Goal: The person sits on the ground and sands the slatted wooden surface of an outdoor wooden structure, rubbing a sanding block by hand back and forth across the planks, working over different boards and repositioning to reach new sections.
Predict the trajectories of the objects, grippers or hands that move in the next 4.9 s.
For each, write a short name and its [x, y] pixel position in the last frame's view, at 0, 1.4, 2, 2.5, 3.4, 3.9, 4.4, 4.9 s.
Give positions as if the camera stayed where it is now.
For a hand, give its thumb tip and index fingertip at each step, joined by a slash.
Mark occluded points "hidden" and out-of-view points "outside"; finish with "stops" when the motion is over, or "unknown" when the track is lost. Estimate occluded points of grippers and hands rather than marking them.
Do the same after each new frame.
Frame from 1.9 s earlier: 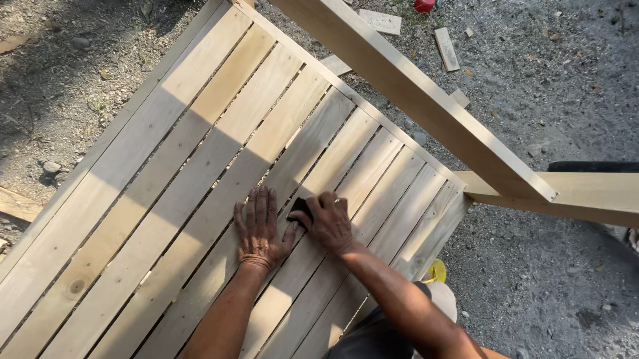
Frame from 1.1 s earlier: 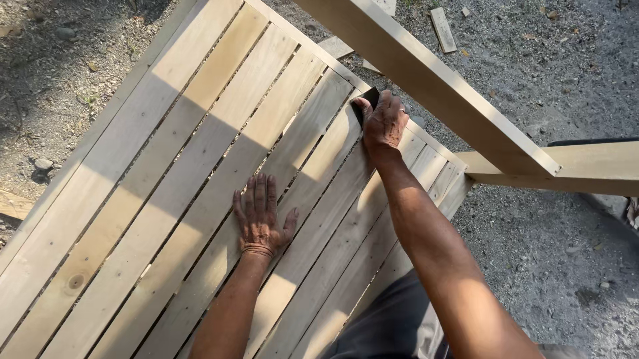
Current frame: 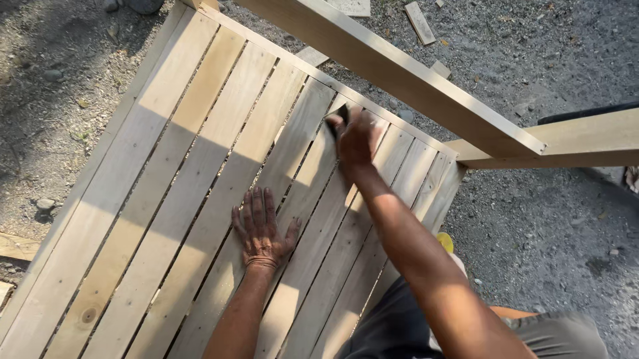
dark folded sandpaper: [339, 120] [347, 132] [359, 137] [350, 160] [377, 141] [370, 147] [349, 170] [350, 157]
left hand: [297, 221]/[266, 189] [294, 222]/[262, 191] [294, 220]/[262, 188] [291, 210]/[259, 184] [311, 213]/[267, 191] [310, 213]/[265, 191] [305, 211]/[267, 190] [305, 210]/[268, 190]
right hand: [332, 115]/[348, 112] [339, 131]/[355, 128] [350, 138]/[368, 134] [343, 162]/[362, 152] [372, 141]/[384, 138] [366, 147]/[377, 146] [346, 166]/[356, 162] [342, 159]/[358, 155]

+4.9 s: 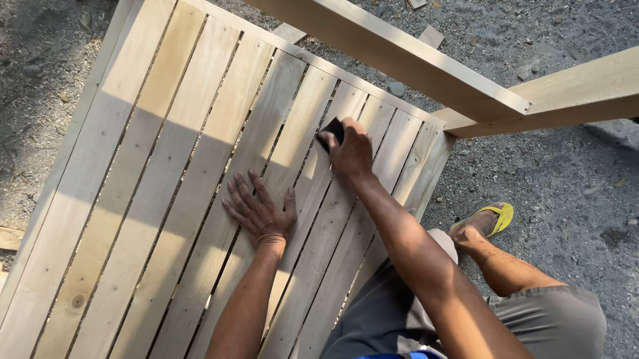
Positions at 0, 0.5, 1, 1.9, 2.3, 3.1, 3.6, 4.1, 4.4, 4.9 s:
dark folded sandpaper: [332, 133] [319, 149] [316, 162] [330, 168] [313, 159] [322, 131] [324, 126] [318, 115] [307, 177] [334, 179]
left hand: [289, 190]/[248, 171] [289, 189]/[248, 170] [290, 189]/[249, 170] [291, 189]/[250, 170] [291, 190]/[251, 171] [291, 190]/[250, 171] [284, 191]/[253, 173] [280, 192]/[255, 173] [284, 192]/[260, 171] [299, 196]/[280, 168]
right hand: [323, 135]/[340, 130] [307, 148]/[322, 142] [303, 172]/[323, 152] [317, 167]/[334, 162] [305, 155]/[312, 155] [318, 122]/[326, 124] [319, 119]/[322, 126] [336, 74]/[339, 78] [299, 184]/[307, 172] [325, 182]/[328, 174]

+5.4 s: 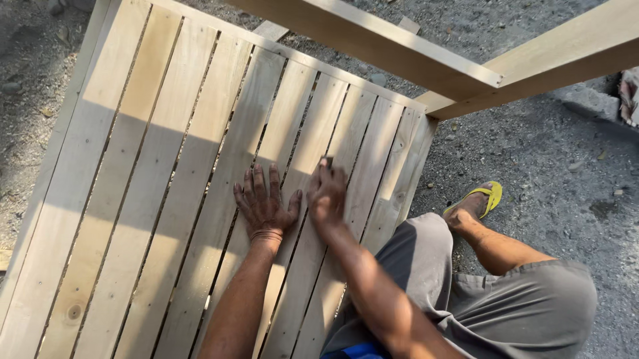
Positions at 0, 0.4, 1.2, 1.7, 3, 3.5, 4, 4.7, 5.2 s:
dark folded sandpaper: [326, 165] [322, 176] [332, 158] [334, 152] hidden hidden [329, 148] [314, 177] [329, 172]
left hand: [296, 193]/[271, 166] [298, 193]/[272, 164] [298, 195]/[272, 167] [298, 194]/[272, 167] [305, 198]/[300, 169] [304, 197]/[296, 168] [303, 198]/[295, 168] [295, 192]/[292, 166] [293, 191]/[289, 166]
right hand: [318, 171]/[321, 163] [313, 182]/[316, 170] [327, 155]/[336, 153] [331, 150]/[336, 148] [330, 151]/[332, 152] [321, 171]/[322, 173] [341, 114]/[342, 110] [325, 145]/[328, 143] [350, 169]/[357, 169]

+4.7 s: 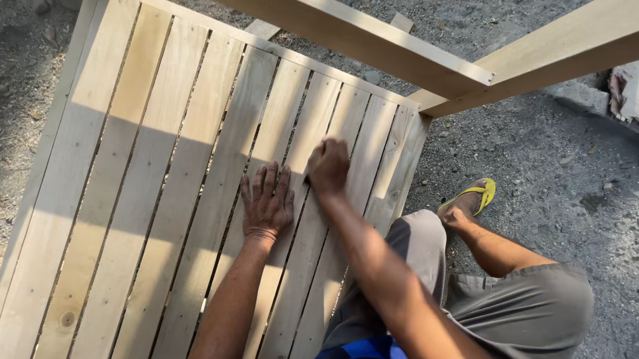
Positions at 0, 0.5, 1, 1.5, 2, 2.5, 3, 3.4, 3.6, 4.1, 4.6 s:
dark folded sandpaper: [309, 177] [324, 172] [338, 168] [347, 153] [373, 174] [379, 197] [368, 211] [379, 188] [392, 158] [397, 144] [362, 153]
left hand: [290, 192]/[286, 166] [288, 192]/[283, 166] [288, 193]/[283, 167] [299, 200]/[283, 167] [294, 200]/[278, 169] [289, 203]/[274, 172] [311, 192]/[281, 168] [310, 193]/[282, 168] [308, 193]/[280, 168] [307, 193]/[280, 168] [282, 203]/[264, 181]
right hand: [319, 145]/[322, 142] [344, 168]/[351, 168] [354, 131]/[356, 135] [357, 110]/[364, 113] [367, 175]/[398, 154] [365, 196]/[377, 177] [349, 213]/[364, 187] [360, 185]/[376, 163] [381, 156]/[393, 135] [380, 145]/[392, 124] [344, 164]/[344, 140]

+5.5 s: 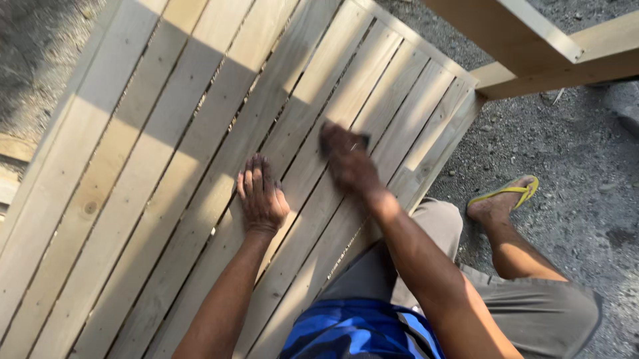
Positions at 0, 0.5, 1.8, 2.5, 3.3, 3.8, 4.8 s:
dark folded sandpaper: [343, 144] [355, 127] [235, 188] [185, 184] [171, 157] [160, 149] [141, 196]
left hand: [278, 185]/[265, 157] [245, 197]/[204, 189] [227, 204]/[193, 200] [244, 198]/[213, 194] [252, 192]/[220, 189] [220, 213]/[186, 221] [211, 195]/[168, 238]
right hand: [333, 161]/[324, 136] [334, 129]/[345, 105] [265, 206]/[238, 203] [222, 194]/[189, 197] [220, 183]/[171, 167] [220, 171]/[168, 159] [166, 184]/[158, 197]

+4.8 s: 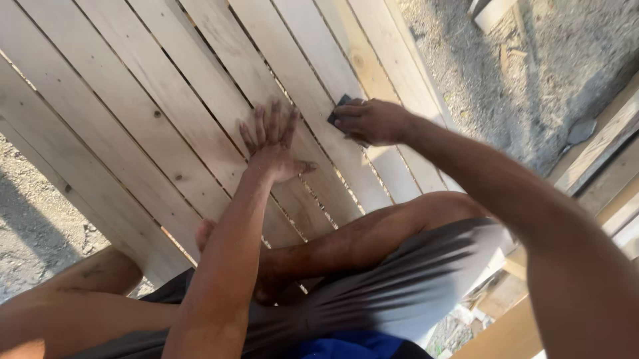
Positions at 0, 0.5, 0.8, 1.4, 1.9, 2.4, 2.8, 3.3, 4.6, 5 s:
dark folded sandpaper: [342, 113] [351, 115] [368, 112] [410, 115] [419, 117] [443, 131] [396, 58] [409, 81] hidden [404, 112]
left hand: [315, 173]/[293, 108] [314, 172]/[290, 109] [330, 150]/[295, 98] [360, 130]/[343, 89] [360, 130]/[343, 91] [359, 130]/[342, 92] [355, 132]/[338, 95] [378, 129]/[358, 90] [336, 131]/[322, 82] [339, 127]/[324, 82]
right hand: [342, 140]/[334, 123] [338, 134]/[347, 105] [371, 123]/[373, 111] [412, 112]/[423, 104] [408, 114]/[427, 104] [436, 114]/[441, 117] [405, 36]/[408, 37] [404, 66]/[415, 68] [359, 54]/[375, 20] [383, 119]/[415, 97]

